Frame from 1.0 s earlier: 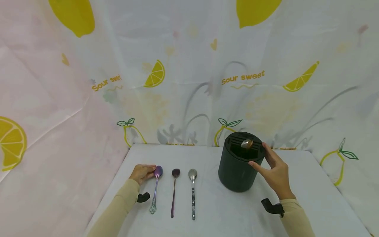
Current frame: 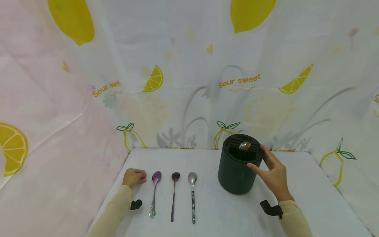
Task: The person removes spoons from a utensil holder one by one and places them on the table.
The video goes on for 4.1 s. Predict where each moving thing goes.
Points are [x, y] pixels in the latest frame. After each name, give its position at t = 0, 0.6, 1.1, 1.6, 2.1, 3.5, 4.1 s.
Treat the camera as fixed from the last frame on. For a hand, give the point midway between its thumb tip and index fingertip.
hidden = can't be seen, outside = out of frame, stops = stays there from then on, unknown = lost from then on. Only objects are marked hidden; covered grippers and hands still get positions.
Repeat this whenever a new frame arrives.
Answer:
left hand: [142, 174] [138, 172] [143, 163] [162, 153] [187, 148] [243, 151] [244, 150]

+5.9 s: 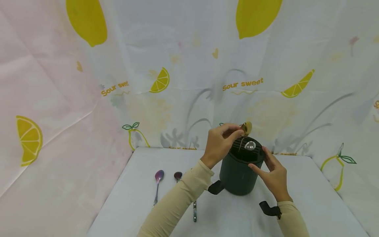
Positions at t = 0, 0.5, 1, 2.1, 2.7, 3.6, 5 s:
gold spoon: [243, 138] [239, 134] [223, 137] [180, 142] [162, 148] [146, 160] [139, 179]
left hand: [240, 131] [234, 127] [219, 127] [173, 130] [156, 133] [139, 142] [134, 160]

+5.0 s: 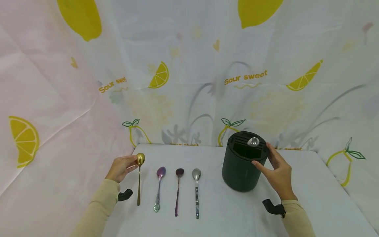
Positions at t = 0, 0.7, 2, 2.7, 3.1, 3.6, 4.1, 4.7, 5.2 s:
gold spoon: [140, 178] [139, 181] [140, 185] stops
left hand: [134, 158] [135, 159] [137, 167] [135, 169] [127, 170] [129, 167] [139, 157] [165, 141] [194, 134]

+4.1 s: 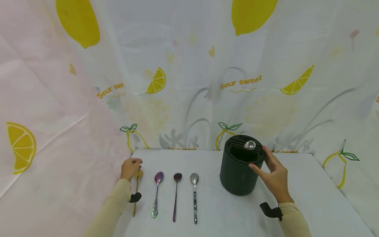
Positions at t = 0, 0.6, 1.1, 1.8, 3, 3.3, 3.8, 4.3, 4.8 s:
plain silver spoon: [250, 145] [250, 145] [250, 145] [250, 145] [249, 146] [249, 145] [245, 142] [242, 139] [238, 139]
left hand: [137, 161] [162, 145] [192, 138] [225, 140] [243, 146] [244, 147] [240, 143] [238, 139] [235, 133]

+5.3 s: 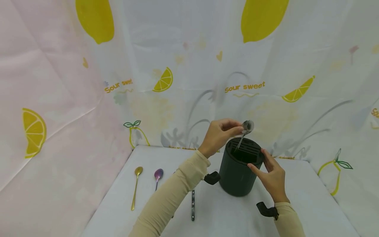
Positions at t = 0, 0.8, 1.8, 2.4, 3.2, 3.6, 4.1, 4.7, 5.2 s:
plain silver spoon: [243, 136] [225, 139] [172, 146] [147, 156] [126, 172] [123, 180] [123, 183] stops
left hand: [240, 128] [222, 131] [166, 135] [140, 143] [121, 155] [119, 163] [120, 167] [121, 171] [122, 172]

